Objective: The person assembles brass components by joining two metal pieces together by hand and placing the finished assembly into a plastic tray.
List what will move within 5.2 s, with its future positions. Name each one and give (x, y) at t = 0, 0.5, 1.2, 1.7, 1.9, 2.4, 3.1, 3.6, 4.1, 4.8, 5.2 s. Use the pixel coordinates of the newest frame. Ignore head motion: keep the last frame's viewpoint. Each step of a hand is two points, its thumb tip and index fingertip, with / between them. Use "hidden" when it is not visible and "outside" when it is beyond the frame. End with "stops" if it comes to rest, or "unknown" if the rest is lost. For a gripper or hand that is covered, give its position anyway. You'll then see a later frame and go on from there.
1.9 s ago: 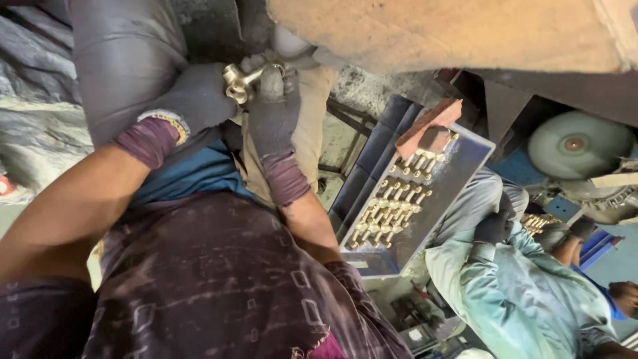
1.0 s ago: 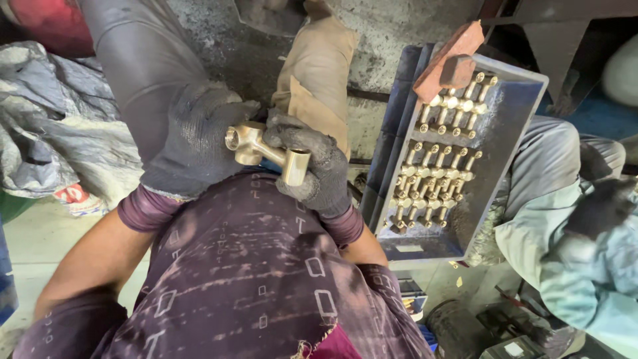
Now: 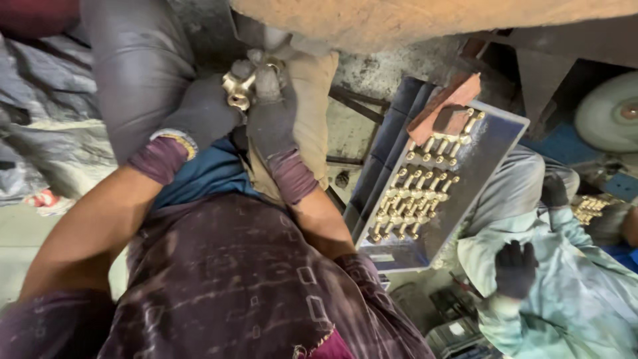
brass faucet body fitting: (249, 83) (251, 79) (266, 225) (262, 208) (226, 172) (224, 105) (218, 78) (236, 112) (240, 142) (226, 77) (227, 71)
small reddish-brown polishing compound chunk: (452, 120) (452, 120) (452, 120) (452, 120) (452, 120) (379, 109) (258, 91) (444, 148) (429, 123) stops
left hand: (241, 115)/(238, 99) (241, 102)/(238, 90) (262, 213)/(251, 194) (253, 198)/(246, 178) (225, 172)/(217, 153) (200, 111)/(192, 102) (200, 98)/(190, 79) (216, 128)/(211, 96) (242, 152)/(229, 139) (218, 101)/(220, 86) (216, 94)/(218, 77)
right hand: (268, 80)/(258, 65) (267, 67)/(250, 55) (263, 255)/(271, 213) (272, 246)/(280, 204) (379, 157)/(391, 143) (384, 135)/(382, 125) (235, 95)/(263, 85) (435, 138)/(443, 136) (421, 165)/(416, 153) (232, 70)/(225, 56) (234, 58)/(227, 48)

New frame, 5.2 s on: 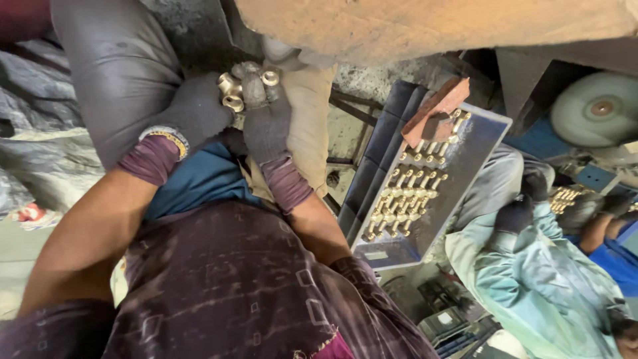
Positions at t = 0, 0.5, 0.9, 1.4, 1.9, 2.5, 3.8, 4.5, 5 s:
brass faucet body fitting: (244, 88) (249, 88) (265, 229) (261, 223) (239, 91) (245, 94) (267, 223) (265, 219) (269, 208)
left hand: (231, 108)/(232, 91) (240, 111)/(239, 97) (254, 228)/(247, 211) (250, 213)/(245, 191) (231, 111)/(233, 102) (232, 110)/(228, 94) (256, 210)/(251, 181) (268, 189)/(267, 163) (278, 182)/(278, 160)
right hand: (254, 78)/(246, 67) (246, 81)/(244, 63) (263, 247)/(268, 219) (253, 236)/(266, 211) (248, 101)/(239, 88) (246, 82)/(239, 75) (257, 238)/(266, 216) (253, 227)/(259, 210) (259, 215)/(265, 196)

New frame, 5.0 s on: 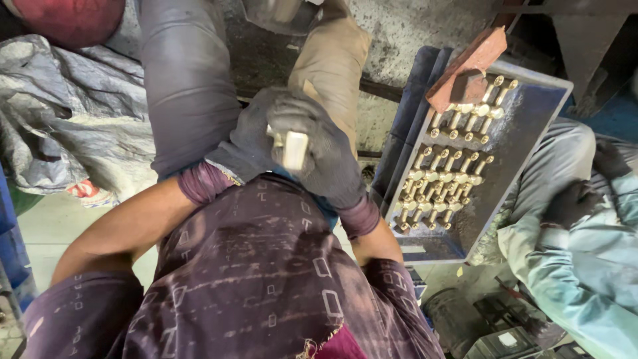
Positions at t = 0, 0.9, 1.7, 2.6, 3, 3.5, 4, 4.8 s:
brass faucet body fitting: (288, 148) (268, 64) (309, 185) (266, 70) (253, 54) (269, 70) (292, 171) (262, 47)
left hand: (301, 128)/(299, 103) (282, 89)/(286, 76) (310, 166)/(310, 145) (260, 87)/(257, 82) (253, 73)/(253, 67) (267, 107)/(268, 95) (285, 160)/(277, 132) (261, 78)/(262, 68)
right hand: (274, 147)/(275, 120) (268, 47)/(262, 45) (291, 194)/(295, 174) (271, 62)/(262, 52) (252, 41)/(246, 34) (261, 83)/(252, 57) (278, 179)/(284, 151) (263, 45)/(259, 32)

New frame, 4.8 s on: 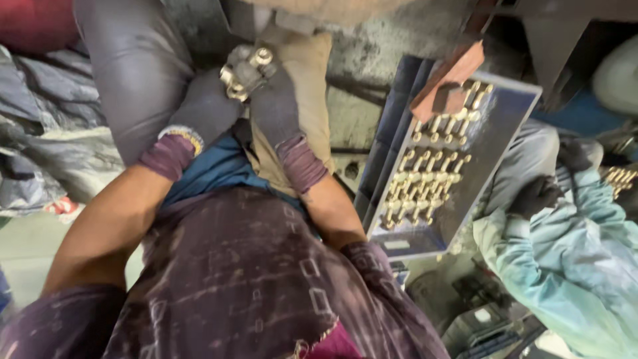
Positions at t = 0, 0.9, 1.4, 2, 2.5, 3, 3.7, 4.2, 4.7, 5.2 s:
brass faucet body fitting: (244, 74) (247, 79) (278, 215) (250, 109) (241, 66) (249, 74) (281, 213) (255, 106) (249, 83) (282, 171)
left hand: (243, 102)/(244, 92) (245, 109)/(246, 96) (259, 195)/(250, 187) (241, 128)/(237, 117) (240, 95)/(237, 80) (242, 95)/(239, 88) (267, 192)/(255, 170) (247, 124)/(245, 116) (244, 99)/(244, 95) (266, 167)/(256, 145)
right hand: (246, 74)/(242, 61) (244, 68)/(238, 58) (266, 231)/(267, 207) (248, 116)/(245, 97) (243, 67)/(240, 56) (242, 68)/(239, 58) (265, 223)/(272, 202) (258, 106)/(254, 91) (245, 76)/(242, 69) (281, 175)/(275, 150)

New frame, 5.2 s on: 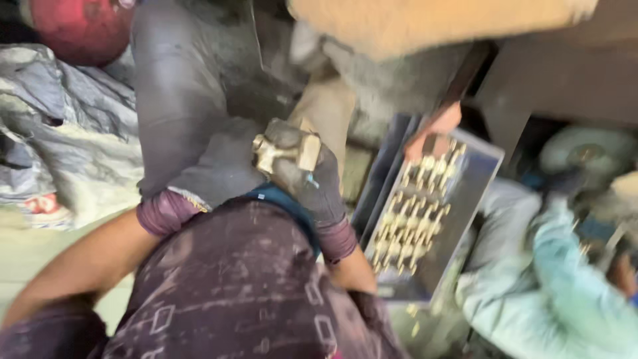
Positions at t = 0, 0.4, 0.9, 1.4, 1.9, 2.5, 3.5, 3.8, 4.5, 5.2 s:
brass faucet body fitting: (284, 154) (284, 191) (288, 185) (238, 112) (244, 83) (240, 75) (236, 113) (271, 119) (256, 77) (254, 85)
small reddish-brown polishing compound chunk: (436, 146) (436, 146) (436, 146) (419, 140) (375, 118) (289, 74) (418, 129) stops
left hand: (268, 150)/(263, 127) (270, 173)/(270, 143) (268, 172)/(271, 141) (231, 112)/(224, 98) (219, 95)/(219, 79) (219, 86)/(213, 72) (246, 130)/(243, 120) (257, 128)/(252, 109) (249, 108)/(250, 96) (249, 98)/(255, 93)
right hand: (284, 154)/(283, 130) (274, 204)/(283, 181) (286, 195)/(294, 170) (415, 141)/(438, 139) (320, 131)/(337, 105) (285, 75)/(296, 67) (430, 206)/(427, 174) (305, 143)/(307, 118) (264, 68)/(258, 60) (262, 70)/(256, 64)

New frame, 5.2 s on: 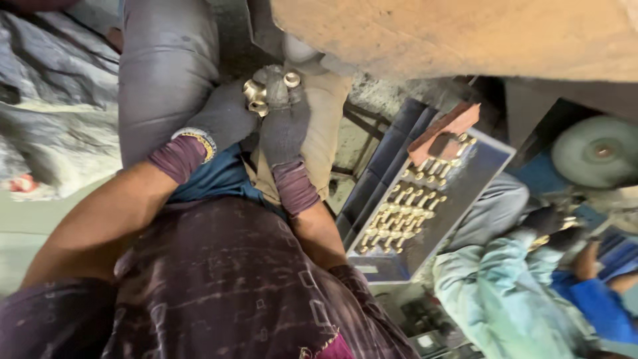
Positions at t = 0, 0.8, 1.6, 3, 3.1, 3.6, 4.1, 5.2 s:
brass faucet body fitting: (267, 93) (283, 206) (262, 86) (259, 89) (268, 127) (276, 223) (256, 125) (243, 72)
left hand: (261, 104)/(268, 96) (270, 199)/(272, 179) (247, 108)/(249, 99) (250, 116)/(243, 96) (261, 152)/(255, 123) (268, 208)/(266, 180) (237, 137)/(237, 117) (228, 98)/(231, 84)
right hand: (278, 81)/(270, 72) (275, 221)/(284, 202) (270, 87)/(264, 76) (266, 95)/(248, 71) (277, 125)/(268, 104) (269, 237)/(277, 217) (256, 142)/(258, 120) (251, 75)/(247, 64)

